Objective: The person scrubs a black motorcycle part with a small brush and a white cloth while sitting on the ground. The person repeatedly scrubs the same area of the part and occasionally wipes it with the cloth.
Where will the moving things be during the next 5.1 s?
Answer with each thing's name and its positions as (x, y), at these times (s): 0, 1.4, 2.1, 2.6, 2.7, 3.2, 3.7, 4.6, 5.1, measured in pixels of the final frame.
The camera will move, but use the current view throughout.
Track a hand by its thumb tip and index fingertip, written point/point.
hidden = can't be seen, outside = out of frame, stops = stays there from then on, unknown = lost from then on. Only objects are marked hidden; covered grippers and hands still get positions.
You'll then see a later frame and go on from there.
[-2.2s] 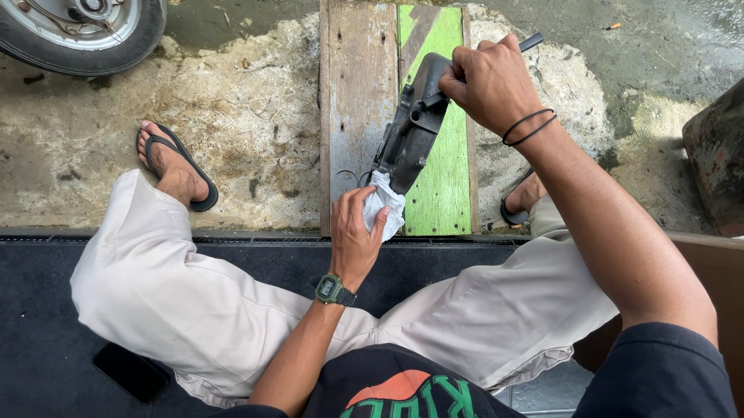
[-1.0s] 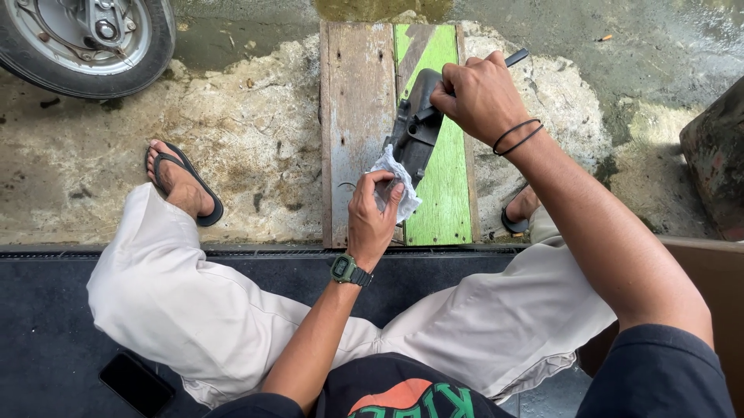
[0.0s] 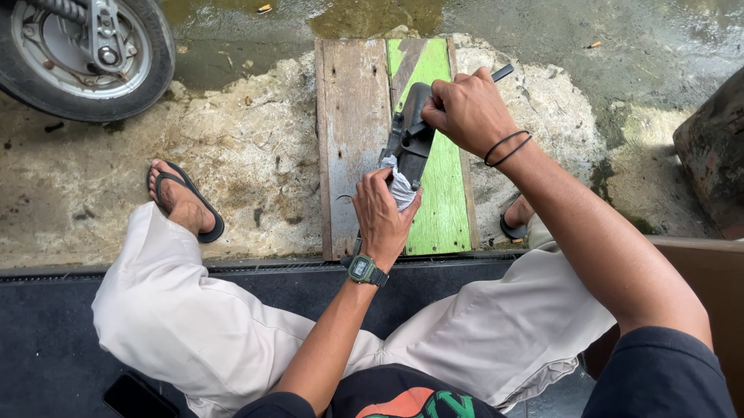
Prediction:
small black brush: (460, 101) (468, 92) (453, 107) (457, 111) (467, 97) (454, 110) (456, 102) (516, 72) (467, 100)
right hand: (430, 103)/(445, 115) (430, 104)/(450, 109) (410, 130)/(431, 133) (420, 128)/(439, 135) (419, 122)/(441, 124) (415, 132)/(433, 136) (416, 124)/(439, 122) (473, 66)/(498, 89) (423, 116)/(445, 120)

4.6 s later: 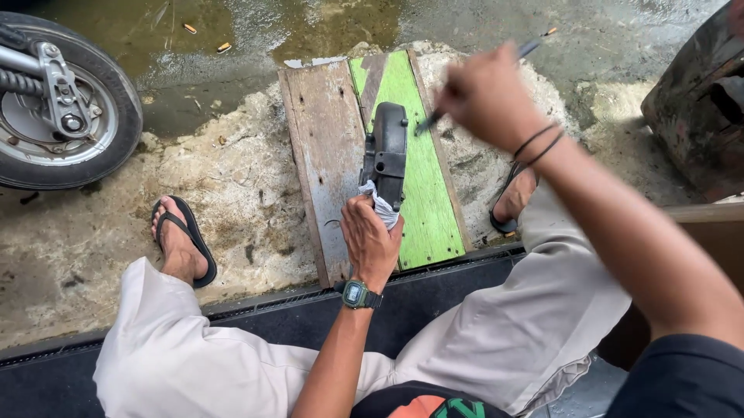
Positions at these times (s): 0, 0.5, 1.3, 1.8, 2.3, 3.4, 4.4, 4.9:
small black brush: (478, 86) (435, 119) (422, 116) (426, 111) (434, 119) (457, 96) (525, 6) (442, 117)
right hand: (436, 86)/(463, 104) (395, 139)/(417, 140) (389, 132)/(403, 139) (395, 120)/(410, 132) (398, 133)/(416, 138) (421, 103)/(440, 117) (465, 74)/(485, 75) (405, 127)/(425, 135)

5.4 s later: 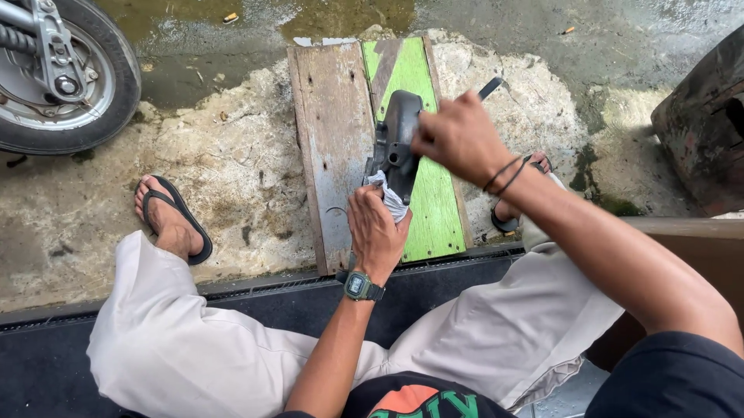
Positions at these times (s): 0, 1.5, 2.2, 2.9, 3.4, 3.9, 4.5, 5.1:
small black brush: (455, 124) (444, 117) (457, 103) (447, 127) (459, 108) (460, 93) (446, 142) (450, 126)
right hand: (409, 138)/(431, 143) (408, 127)/(426, 141) (418, 112)/(435, 123) (416, 144)/(431, 152) (415, 122)/(434, 133) (425, 93)/(441, 109) (423, 146)/(440, 145) (429, 128)/(440, 129)

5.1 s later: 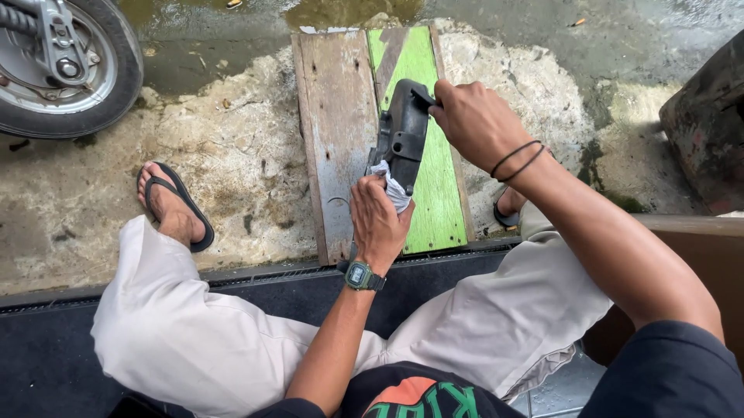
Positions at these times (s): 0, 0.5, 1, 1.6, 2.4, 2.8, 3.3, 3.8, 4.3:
small black brush: (456, 116) (452, 140) (453, 120) (464, 136) (478, 83) (473, 88) (469, 91) (454, 103) (461, 109)
right hand: (434, 118)/(445, 120) (434, 138)/(445, 147) (431, 113)/(446, 115) (441, 138)/(449, 136) (433, 101)/(455, 94) (430, 105)/(454, 100) (434, 92)/(451, 110) (420, 111)/(435, 118) (422, 131)/(442, 136)

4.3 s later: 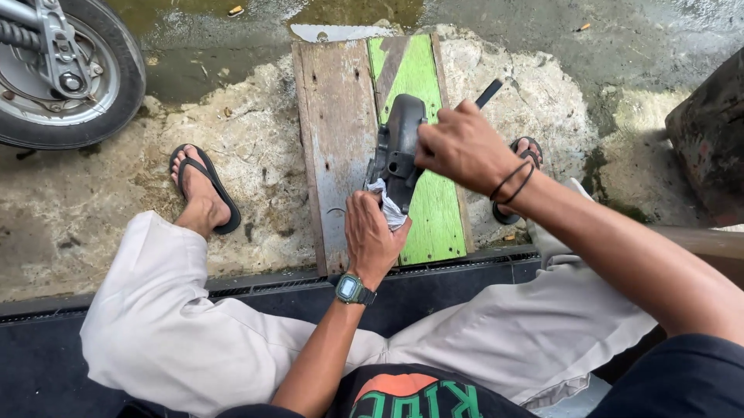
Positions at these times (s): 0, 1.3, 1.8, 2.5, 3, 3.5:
small black brush: (456, 129) (459, 116) (453, 118) (461, 119) (454, 121) (436, 142)
right hand: (417, 150)/(436, 155) (418, 128)/(433, 135) (409, 132)/(425, 136) (413, 133)/(434, 139) (404, 140)/(424, 139) (395, 156)/(418, 163)

